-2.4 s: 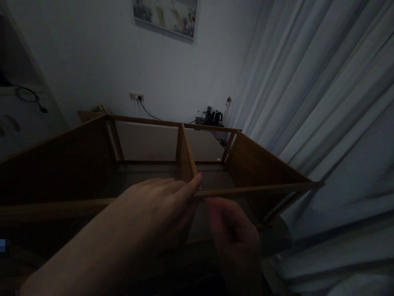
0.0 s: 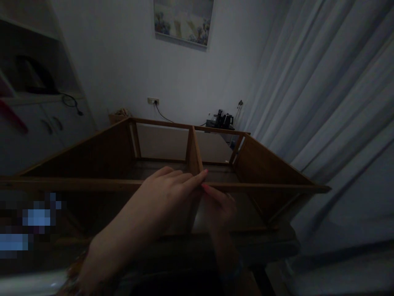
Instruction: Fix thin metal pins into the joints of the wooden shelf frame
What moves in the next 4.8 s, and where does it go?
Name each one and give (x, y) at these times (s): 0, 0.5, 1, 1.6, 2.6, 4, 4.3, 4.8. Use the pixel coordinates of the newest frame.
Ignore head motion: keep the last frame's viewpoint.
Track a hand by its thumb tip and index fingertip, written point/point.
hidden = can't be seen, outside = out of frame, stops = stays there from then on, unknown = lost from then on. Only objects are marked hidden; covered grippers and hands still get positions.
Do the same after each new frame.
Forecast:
left hand: (191, 189)/(207, 174) (189, 249)/(199, 246) (189, 203)/(177, 183) (195, 188)/(207, 177) stops
right hand: (205, 190)/(199, 188) (204, 192)/(196, 188) (206, 191)/(202, 188) (205, 189)/(201, 182) (203, 186)/(213, 191) stops

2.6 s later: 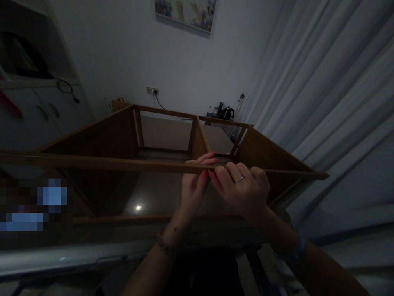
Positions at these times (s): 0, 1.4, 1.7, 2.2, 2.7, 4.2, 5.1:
left hand: (205, 171)/(216, 161) (206, 172)/(217, 161) (206, 172)/(217, 161) (206, 173)/(216, 162) (206, 173)/(217, 161) (208, 174)/(217, 161) (214, 178)/(215, 160)

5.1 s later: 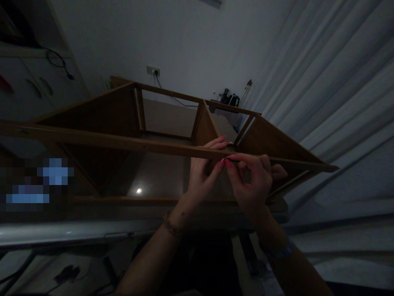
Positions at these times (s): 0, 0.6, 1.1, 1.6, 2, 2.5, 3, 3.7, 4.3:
small metal screw pin: (225, 160) (224, 159) hidden hidden hidden hidden (224, 159) (225, 165) (227, 172)
right hand: (228, 160)/(230, 159) (232, 157)/(225, 150) (236, 158)/(226, 152) (237, 152)/(224, 154) (240, 151)/(225, 159) (230, 156)/(228, 157) (228, 156)/(225, 154) (227, 160)/(223, 157) (234, 169)/(231, 167)

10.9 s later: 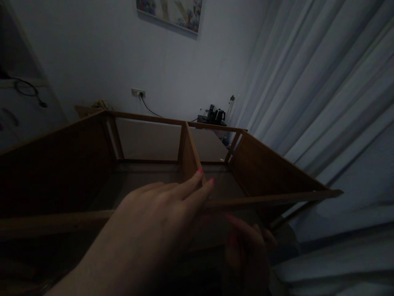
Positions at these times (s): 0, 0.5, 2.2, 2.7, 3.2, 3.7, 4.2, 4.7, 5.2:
thin metal hex key: hidden hidden hidden (239, 238) (227, 268) (215, 231) (216, 238) (220, 236) (216, 232)
right hand: (235, 233)/(225, 221) (226, 232)/(218, 215) (260, 273)/(241, 255) (248, 272)/(236, 258) (224, 247)/(212, 230) (219, 244)/(206, 230) (222, 278)/(203, 236) (230, 268)/(229, 236) (214, 259)/(212, 245)

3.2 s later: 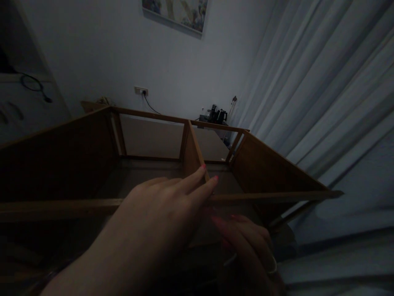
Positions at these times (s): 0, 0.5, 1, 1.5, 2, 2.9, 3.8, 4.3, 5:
thin metal hex key: (228, 258) (218, 223) (219, 229) (222, 228) (219, 225) (221, 225) (220, 230) (220, 227) (219, 226)
left hand: (187, 204)/(217, 184) (190, 209)/(215, 183) (191, 207)/(215, 184) (190, 214)/(214, 182) (191, 207)/(214, 183) (193, 207)/(213, 183) (193, 206)/(215, 183) (190, 205)/(213, 184) (194, 205)/(214, 186)
right hand: (226, 240)/(214, 222) (221, 236)/(209, 222) (225, 265)/(206, 228) (232, 257)/(231, 230) (216, 250)/(214, 238) (234, 257)/(223, 232) (252, 284)/(209, 250) (237, 265)/(209, 248) (225, 260)/(211, 251)

